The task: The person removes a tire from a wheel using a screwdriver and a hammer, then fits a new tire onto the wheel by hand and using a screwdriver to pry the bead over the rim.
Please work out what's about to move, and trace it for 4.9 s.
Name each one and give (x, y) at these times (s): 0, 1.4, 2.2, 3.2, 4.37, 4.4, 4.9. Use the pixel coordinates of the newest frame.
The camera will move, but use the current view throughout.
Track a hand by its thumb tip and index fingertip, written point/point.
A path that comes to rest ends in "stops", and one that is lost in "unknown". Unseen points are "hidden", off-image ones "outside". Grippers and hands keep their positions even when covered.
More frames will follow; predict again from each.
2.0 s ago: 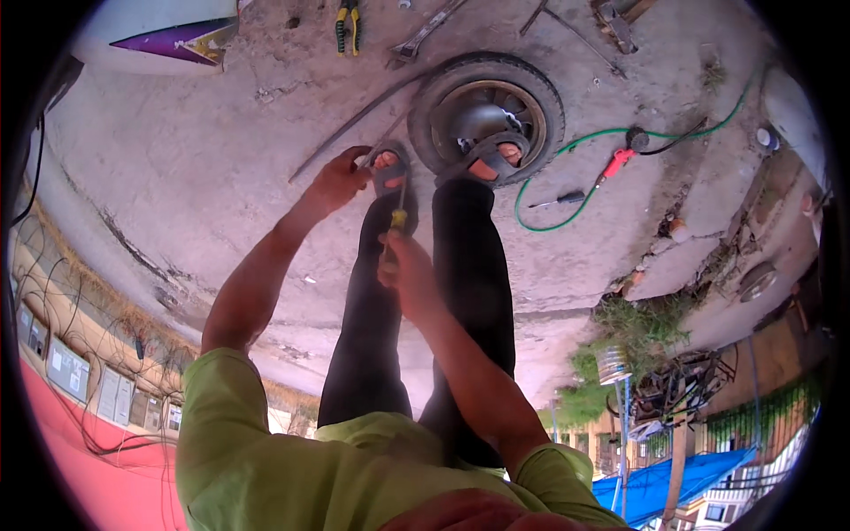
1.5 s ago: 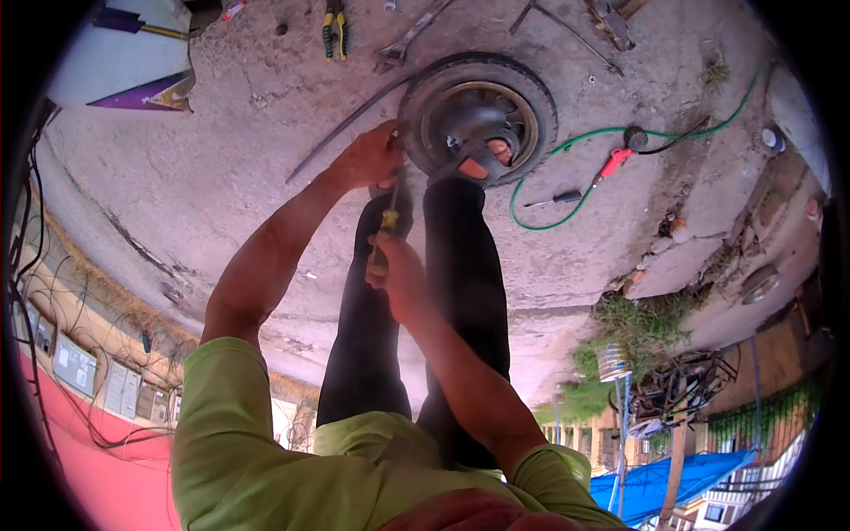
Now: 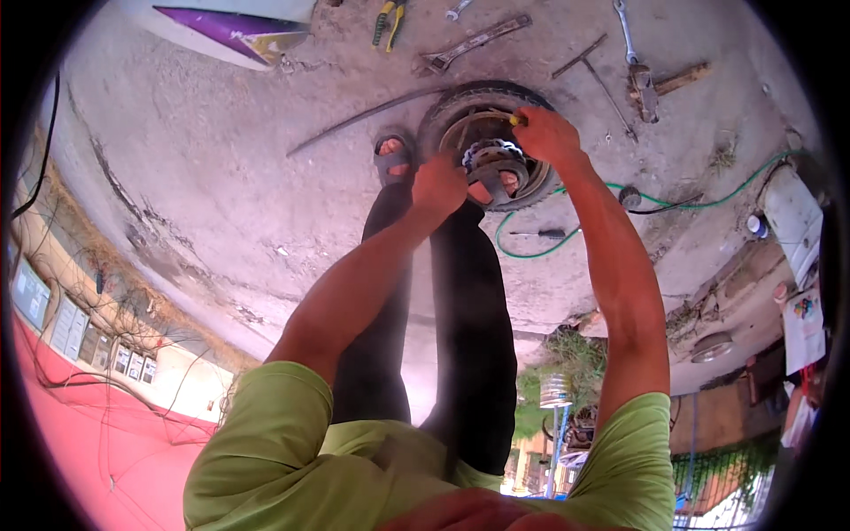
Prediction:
yellow-handled screwdriver: (514, 119) (489, 116) (490, 130) (496, 145) (522, 271) (523, 275) (496, 280)
long metal prying tool with red collar: (460, 143) (451, 115) (461, 149) (470, 150) (464, 165) stops
left hand: (457, 170)/(448, 156) (439, 127)/(434, 131) (476, 170)/(467, 178) (486, 184)/(475, 188) (476, 183)/(458, 183) (477, 183)/(459, 183) (459, 181)/(444, 177)
right hand: (521, 125)/(520, 119) (487, 126)/(495, 126) (487, 143)/(496, 153) (491, 156)/(505, 156) (515, 278)/(510, 288) (515, 281)/(510, 291) (491, 284)/(489, 290)

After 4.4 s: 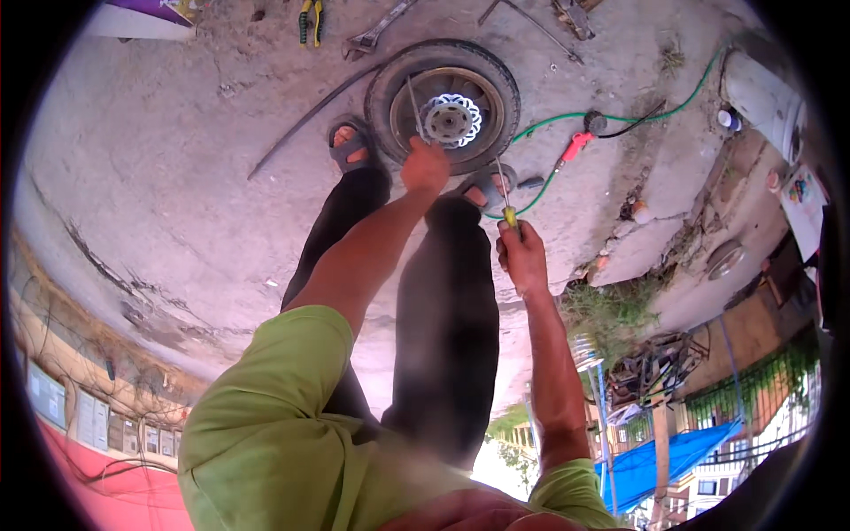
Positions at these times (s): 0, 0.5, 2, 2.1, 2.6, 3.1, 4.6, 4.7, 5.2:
scooter wheel with black tire and brake disc: (444, 109) (444, 109) (456, 110) (424, 104) (443, 119) (444, 124) stops
yellow-handled screwdriver: (510, 214) (485, 232) (528, 179) (508, 160) (516, 153) (497, 118) (459, 144) (461, 152) (519, 173)
long metal prying tool with red collar: (417, 117) (414, 126) (409, 142) stops
left hand: (438, 141)/(421, 147) (421, 147)/(406, 148) (442, 38)/(421, 31) (422, 32)/(405, 24) (438, 51)/(421, 46) (439, 59)/(421, 52) (439, 64)/(418, 60) (438, 62)/(419, 59) (446, 60)/(426, 56)
right hand: (503, 222)/(501, 235) (480, 237)/(480, 245) (524, 192)/(524, 185) (513, 175)/(513, 166) (522, 166)/(523, 151) (506, 122)/(507, 115) (450, 150)/(462, 146) (449, 155)/(463, 150) (515, 179)/(520, 167)

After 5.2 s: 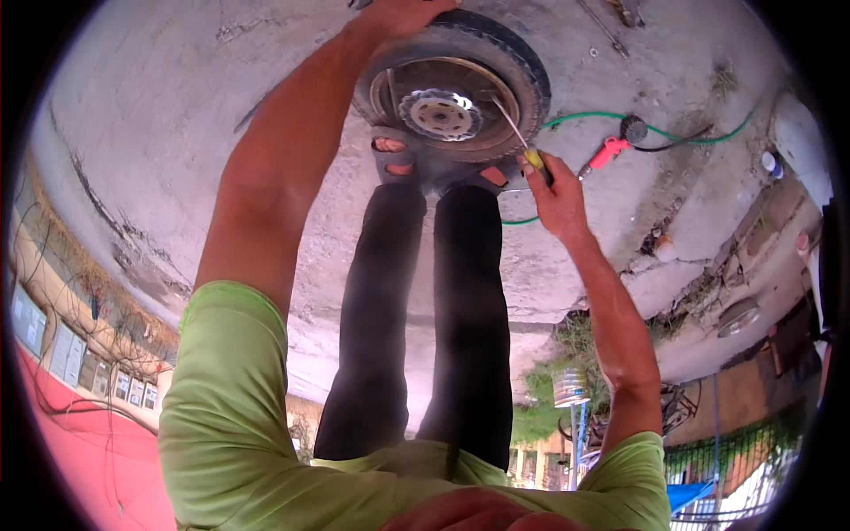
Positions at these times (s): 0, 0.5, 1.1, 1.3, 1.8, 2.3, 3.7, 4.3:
yellow-handled screwdriver: (533, 157) (539, 106) (509, 130) (524, 104) (495, 131) (478, 131) (558, 123) (518, 142)
left hand: (452, 1)/(433, 2) (444, 15)/(438, 12) (453, 15)/(429, 17) (455, 17)/(435, 16) (452, 12)/(434, 12) (447, 18)/(448, 9) (435, 10)/(426, 5) (433, 3)/(422, 5)
right hand: (527, 164)/(535, 151) (548, 107)/(542, 116) (515, 132)/(522, 141) (524, 110)/(533, 126) (487, 135)/(497, 137) (464, 133)/(477, 136) (561, 129)/(562, 146) (518, 140)/(524, 148)

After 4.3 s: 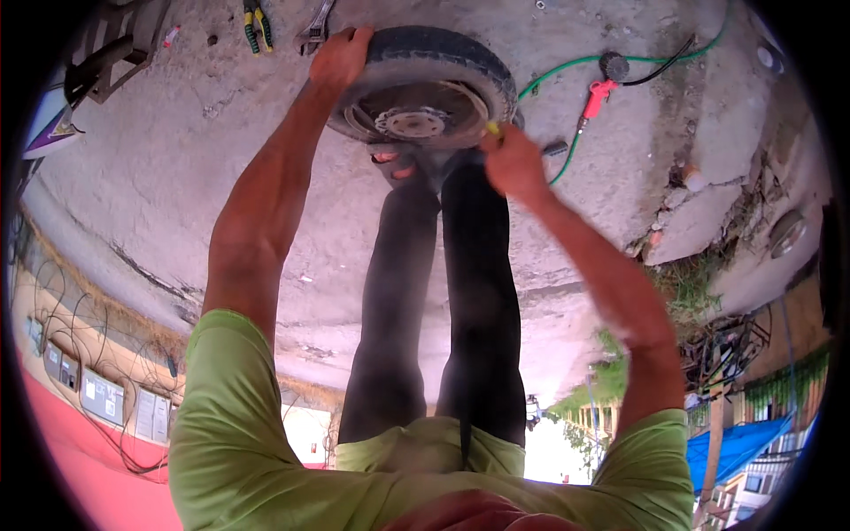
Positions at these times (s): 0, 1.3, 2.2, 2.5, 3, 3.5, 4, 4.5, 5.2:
yellow-handled screwdriver: (491, 127) (504, 129) (524, 138) (545, 116) (472, 141) (459, 134) (503, 132) (484, 151) (523, 151)
left hand: (368, 30)/(363, 31) (363, 37)/(365, 30) (353, 40)/(359, 33) (357, 41)/(360, 33) (357, 32)/(356, 31) (353, 40)/(356, 32) (359, 34)/(363, 27) (351, 34)/(357, 28) (351, 32)/(357, 26)
right hand: (488, 127)/(500, 131) (495, 137)/(513, 133) (532, 131)/(523, 149) (544, 111)/(540, 130) (463, 136)/(453, 143) (443, 134)/(454, 137) (498, 140)/(516, 132) (481, 156)/(478, 154) (524, 156)/(528, 169)

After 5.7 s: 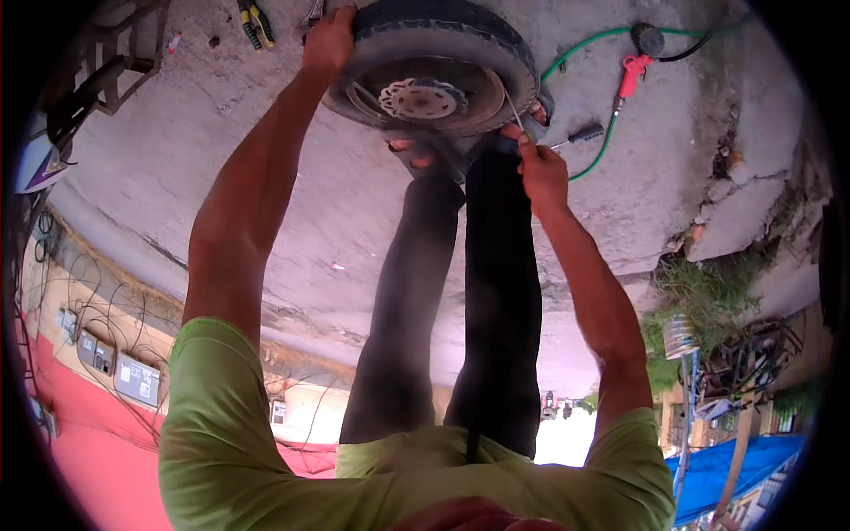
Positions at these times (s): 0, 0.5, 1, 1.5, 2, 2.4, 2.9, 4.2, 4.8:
scooter wheel with black tire and brake disc: (430, 69) (448, 73) (449, 70) (454, 68) (453, 67) (447, 68) (452, 70) (447, 61) (447, 61)
yellow-handled screwdriver: (523, 137) (527, 156) (561, 140) (530, 137) (495, 130) (486, 129) (541, 126) (550, 92) (545, 97)
left hand: (352, 17)/(357, 6) (367, 20)/(372, 9) (367, 13)/(373, 7) (372, 15)/(373, 10) (374, 16)/(375, 7) (369, 15)/(372, 7) (372, 19)/(373, 2) (320, 137)/(317, 127) outside
right hand: (526, 139)/(525, 159) (516, 164)/(514, 167) (565, 148)/(562, 154) (524, 139)/(518, 147) (486, 128)/(478, 129) (466, 127)/(481, 137) (532, 149)/(547, 132) (550, 109)/(555, 114) (534, 108)/(538, 115)

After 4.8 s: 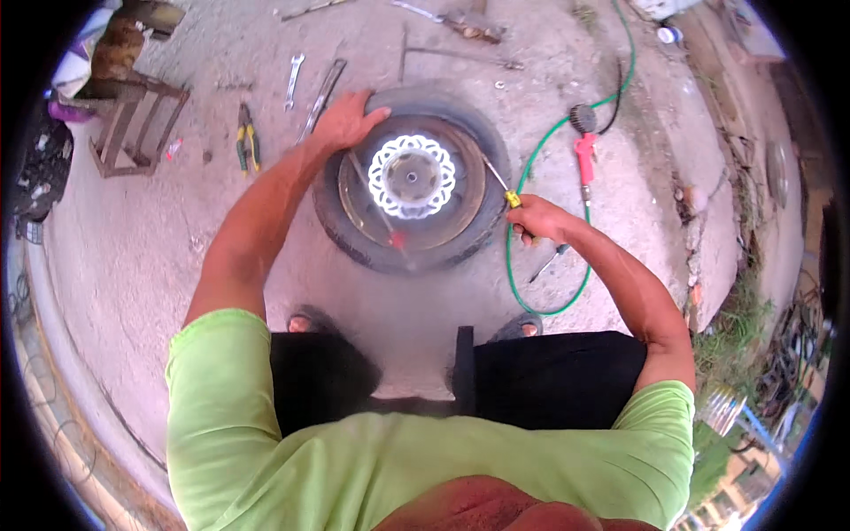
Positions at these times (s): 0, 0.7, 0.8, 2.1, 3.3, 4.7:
scooter wheel with black tire and brake disc: (412, 179) (412, 179) (412, 179) (470, 112) (391, 100) (400, 81)
yellow-handled screwdriver: (511, 198) (518, 195) (514, 199) (593, 90) (513, 62) (458, 76)
left hand: (384, 111)/(368, 92) (391, 123)/(371, 90) (392, 123)/(372, 89) (381, 155)/(342, 66) (389, 66)/outside outside
right hand: (505, 214)/(511, 221) (511, 211)/(515, 215) (510, 212)/(514, 216) (591, 94)/(595, 67) (534, 70)/(527, 49) (441, 93)/(452, 85)

